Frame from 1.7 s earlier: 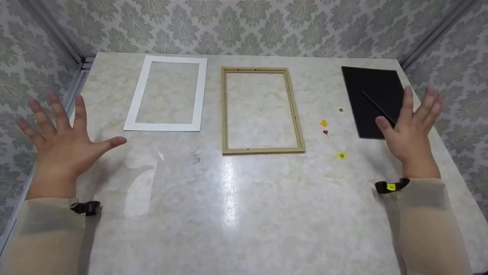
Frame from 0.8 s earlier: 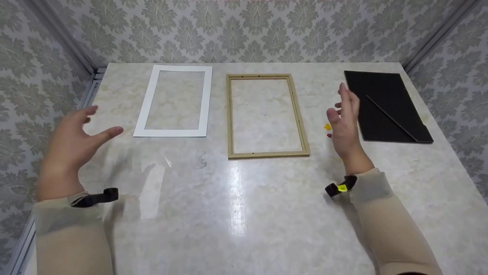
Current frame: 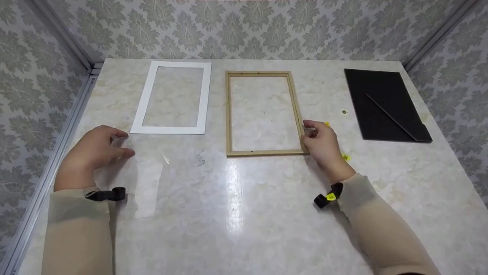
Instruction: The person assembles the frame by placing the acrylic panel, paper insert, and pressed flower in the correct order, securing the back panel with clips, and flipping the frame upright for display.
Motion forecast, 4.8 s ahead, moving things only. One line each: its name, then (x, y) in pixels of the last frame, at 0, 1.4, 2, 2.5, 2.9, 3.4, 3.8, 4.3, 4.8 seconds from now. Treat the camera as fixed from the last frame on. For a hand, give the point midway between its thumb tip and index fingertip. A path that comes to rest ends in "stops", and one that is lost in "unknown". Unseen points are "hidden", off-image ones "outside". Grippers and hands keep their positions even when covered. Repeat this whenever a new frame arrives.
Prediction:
clear acrylic panel: (151, 182) (154, 174) (177, 137) (202, 97) (232, 99) (251, 110) (255, 112) stops
left hand: (128, 143) (124, 156) (141, 128) (164, 98) (195, 110) (215, 122) (219, 125) stops

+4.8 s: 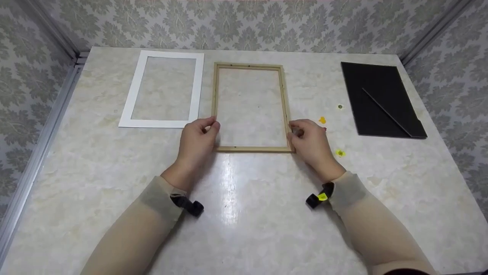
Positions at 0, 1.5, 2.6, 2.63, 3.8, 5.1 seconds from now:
white paper mat insert: (165, 89) (165, 89) (165, 89) (165, 89) (162, 89) (161, 70)
left hand: (214, 121) (213, 129) (146, 107) (144, 108) (137, 119) (120, 91)

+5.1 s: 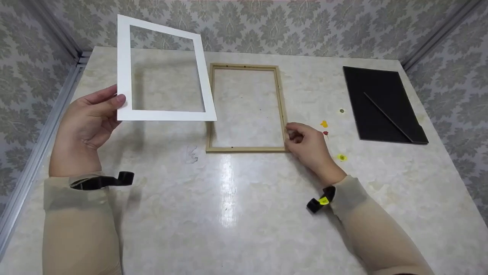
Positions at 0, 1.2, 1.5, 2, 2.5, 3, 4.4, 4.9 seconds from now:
white paper mat insert: (164, 71) (218, 89) (226, 95) (237, 100) (243, 102) stops
left hand: (122, 92) (177, 105) (188, 109) (199, 117) (204, 121) (207, 125) stops
right hand: (282, 131) (281, 135) (281, 135) (282, 135) (281, 135) (280, 136) (291, 126) (334, 117)

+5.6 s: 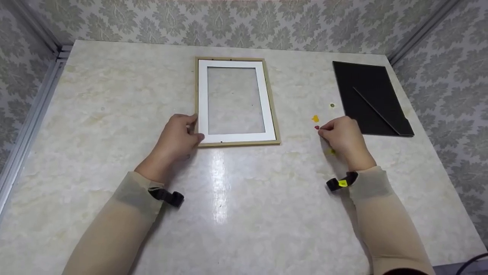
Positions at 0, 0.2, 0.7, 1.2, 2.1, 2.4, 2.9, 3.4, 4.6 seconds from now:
red pressed flower: (317, 128) (317, 128) (317, 128) (317, 128) (317, 129) (313, 121) (277, 99) (256, 81) (241, 87)
right hand: (314, 131) (317, 131) (319, 130) (317, 130) (317, 134) (314, 127) (278, 105) (256, 89) (250, 88)

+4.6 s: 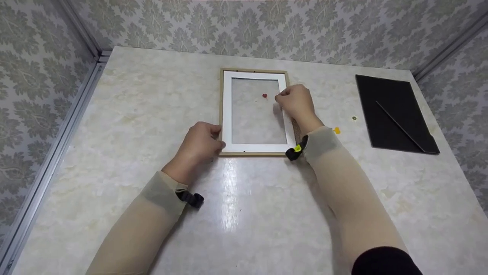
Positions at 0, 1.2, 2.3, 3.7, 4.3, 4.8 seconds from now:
yellow pressed flower: (355, 164) (355, 164) (355, 164) (354, 156) (324, 132) (285, 113)
right hand: (273, 98) (365, 115) (353, 161) (353, 153) (322, 131) (284, 112)

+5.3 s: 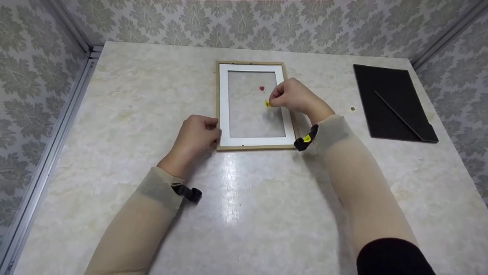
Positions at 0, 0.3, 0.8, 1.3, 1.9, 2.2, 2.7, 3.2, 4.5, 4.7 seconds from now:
orange pressed flower: (336, 121) (336, 121) (336, 121) (336, 121) (336, 121) (336, 121) (336, 121) (336, 122) (332, 114) (325, 106)
right hand: (266, 103) (264, 107) (267, 107) (296, 106) (339, 104) (339, 109) (334, 116) (331, 118) (330, 109) (323, 102)

